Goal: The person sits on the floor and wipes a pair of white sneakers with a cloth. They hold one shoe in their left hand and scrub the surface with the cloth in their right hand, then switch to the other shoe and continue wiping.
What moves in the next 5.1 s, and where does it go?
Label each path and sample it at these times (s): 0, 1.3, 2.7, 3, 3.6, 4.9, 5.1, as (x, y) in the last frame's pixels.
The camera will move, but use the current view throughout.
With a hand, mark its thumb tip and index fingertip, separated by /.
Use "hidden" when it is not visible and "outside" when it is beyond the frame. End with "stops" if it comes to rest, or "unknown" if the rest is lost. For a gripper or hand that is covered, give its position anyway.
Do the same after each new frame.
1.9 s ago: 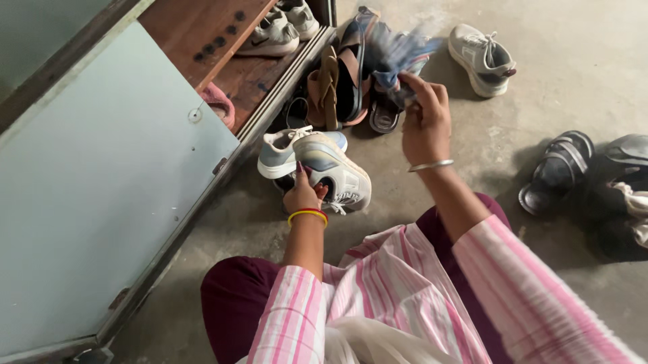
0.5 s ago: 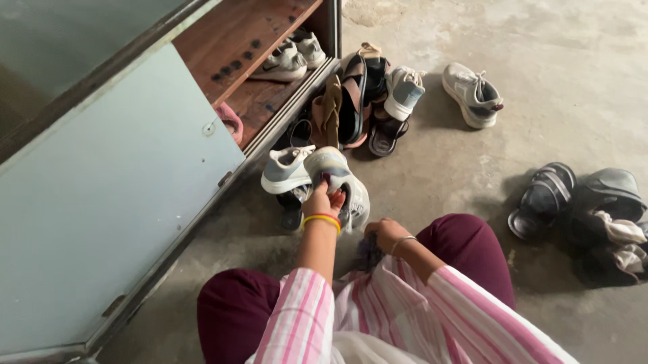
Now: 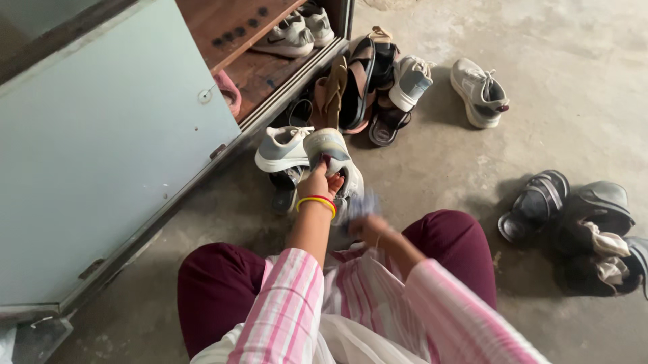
white and grey sneaker: (337, 172) (356, 199) (359, 184) (359, 184) (365, 182) (345, 186) (339, 189)
blue patterned cloth: (358, 212) (431, 162) (404, 158) (403, 164) (445, 90) (373, 207) (393, 160)
left hand: (324, 161)/(328, 171) (353, 182)/(356, 182) (350, 156)/(358, 153) (350, 158)/(355, 161) (362, 191)/(361, 193) (346, 199)/(348, 198) (329, 193)/(332, 196)
right hand: (363, 224)/(357, 221) (444, 163)/(431, 147) (401, 184)/(397, 176) (429, 170)/(415, 170) (443, 134)/(442, 127) (381, 205)/(382, 197) (407, 168)/(408, 166)

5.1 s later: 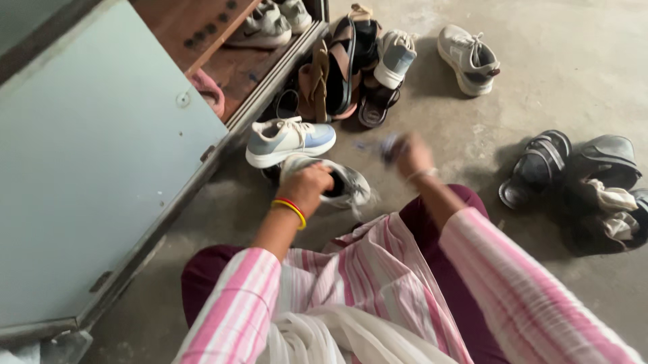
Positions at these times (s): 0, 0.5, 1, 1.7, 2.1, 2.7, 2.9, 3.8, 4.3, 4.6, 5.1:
white and grey sneaker: (332, 182) (321, 199) (338, 190) (339, 192) (337, 191) (338, 192) (344, 195) (359, 193) (338, 193) (321, 183) (335, 211)
blue patterned cloth: (387, 148) (359, 165) (349, 224) (427, 89) (362, 194) (402, 130) (411, 150) (446, 79) (409, 99) (358, 208) (373, 158)
left hand: (322, 187)/(327, 190) (287, 191)/(292, 188) (307, 209)/(302, 204) (306, 218)/(306, 216) (308, 221)/(308, 217) (314, 223)/(314, 221) (326, 227)/(326, 228) (354, 182)/(360, 183) (321, 183)/(308, 186) (321, 184)/(310, 173) (330, 210)/(326, 195)
right hand: (401, 154)/(402, 152) (382, 168)/(378, 166) (372, 218)/(364, 210) (394, 150)/(391, 137) (384, 189)/(377, 180) (409, 141)/(410, 138) (389, 188)/(383, 183) (429, 139)/(424, 115) (415, 127)/(415, 112) (385, 200)/(378, 195) (384, 197)/(380, 195)

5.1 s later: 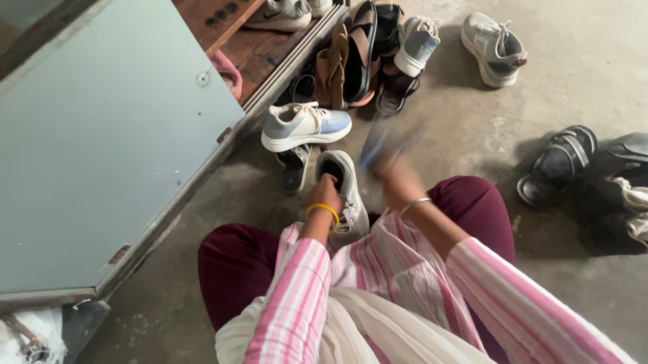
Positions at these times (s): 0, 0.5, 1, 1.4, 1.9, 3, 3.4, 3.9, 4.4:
white and grey sneaker: (342, 197) (340, 197) (329, 157) (335, 159) (328, 156) (316, 174) (317, 169) (342, 178) (342, 190)
blue patterned cloth: (383, 145) (404, 124) (420, 58) (377, 113) (351, 184) (353, 216) (354, 189) (412, 108) (417, 104)
left hand: (337, 196)/(333, 181) (330, 181)/(329, 182) (322, 160)/(321, 157) (329, 173)/(329, 173) (327, 182)/(327, 181) (327, 186)/(319, 183) (331, 191)/(332, 187) (329, 179)/(324, 174) (335, 197)/(332, 199)
right hand: (392, 184)/(388, 183) (391, 165)/(387, 159) (408, 124)/(404, 110) (397, 127)/(394, 122) (373, 157)/(366, 154) (370, 190)/(365, 187) (368, 193)/(366, 190) (398, 163)/(396, 159) (414, 136)/(415, 118)

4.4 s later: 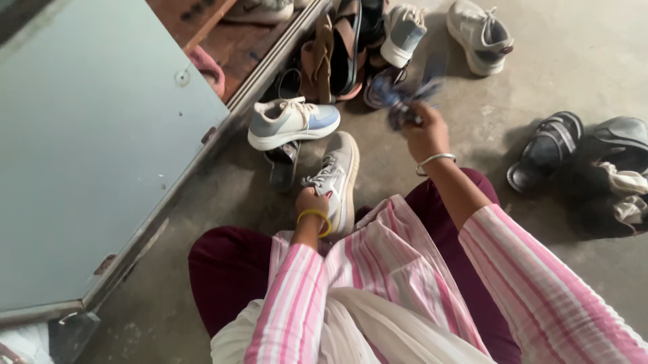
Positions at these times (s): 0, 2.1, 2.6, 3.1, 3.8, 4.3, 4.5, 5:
white and grey sneaker: (334, 184) (327, 171) (336, 177) (352, 177) (352, 175) (340, 181) (347, 180) (346, 191)
blue patterned cloth: (407, 93) (347, 222) (354, 237) (361, 199) (427, 111) (390, 156) (392, 154) (371, 164)
left hand: (328, 191)/(324, 193) (314, 213)/(316, 174) (329, 220)/(312, 174) (354, 220)/(334, 179) (332, 186)/(330, 176) (324, 210)/(328, 179) (329, 210)/(331, 182) (307, 212)/(308, 210)
right hand: (405, 125)/(406, 108) (368, 185)/(356, 183) (368, 190)/(359, 184) (383, 184)/(380, 178) (432, 129)/(438, 120) (400, 172)/(395, 166) (386, 171)/(386, 156) (392, 175)/(383, 162)

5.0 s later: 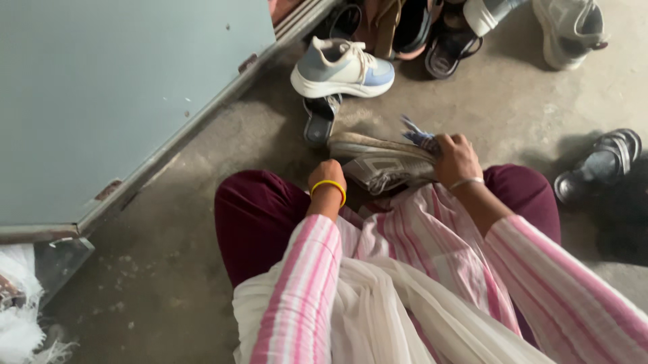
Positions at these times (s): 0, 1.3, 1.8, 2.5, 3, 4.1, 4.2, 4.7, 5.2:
white and grey sneaker: (383, 162) (440, 117) (434, 128) (432, 117) (427, 114) (428, 121) (430, 121) (427, 145) (418, 141)
blue patterned cloth: (420, 139) (478, 119) (460, 94) (440, 137) (441, 141) (444, 137) (452, 117) (462, 123) (446, 103)
left hand: (333, 174)/(334, 173) (431, 109)/(439, 102) (424, 111)/(434, 105) (418, 110)/(431, 102) (418, 113)/(430, 103) (422, 113)/(429, 104) (426, 114)/(432, 103) (435, 121)/(433, 105) (423, 92)/(399, 86)
right hand: (440, 156)/(434, 140) (461, 136)/(460, 121) (455, 131)/(454, 112) (449, 133)/(449, 118) (449, 136)/(445, 125) (460, 144)/(456, 126) (465, 140)/(464, 122) (470, 137)/(469, 124) (464, 120)/(466, 114)

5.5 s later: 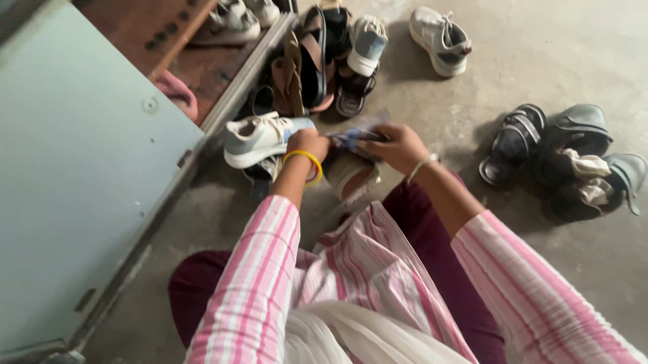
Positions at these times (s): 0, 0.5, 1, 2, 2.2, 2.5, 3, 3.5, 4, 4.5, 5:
white and grey sneaker: (350, 174) (350, 175) (343, 175) (334, 174) (334, 172) (331, 175) (329, 180) (328, 181) (335, 176) (340, 180) (362, 154)
blue patterned cloth: (354, 138) (348, 133) (349, 142) (368, 134) (337, 113) (369, 135) (360, 151) (354, 173) (367, 172) (378, 161) (348, 88)
left hand: (330, 133)/(319, 139) (329, 133)/(321, 138) (325, 139)/(313, 146) (311, 138)/(303, 140) (313, 138)/(306, 140) (311, 141)/(308, 139) (315, 144)/(309, 137) (319, 145)/(314, 141) (319, 138)/(314, 138) (321, 140)/(300, 149) (332, 128)/(335, 136)
right hand: (365, 149)/(369, 144) (358, 153)/(362, 143) (356, 155)/(356, 149) (384, 145)/(376, 137) (369, 152)/(361, 137) (389, 146)/(377, 142) (383, 161)/(371, 162) (374, 174)/(368, 172) (384, 171)/(369, 168) (402, 163)/(391, 156) (383, 118)/(373, 105)

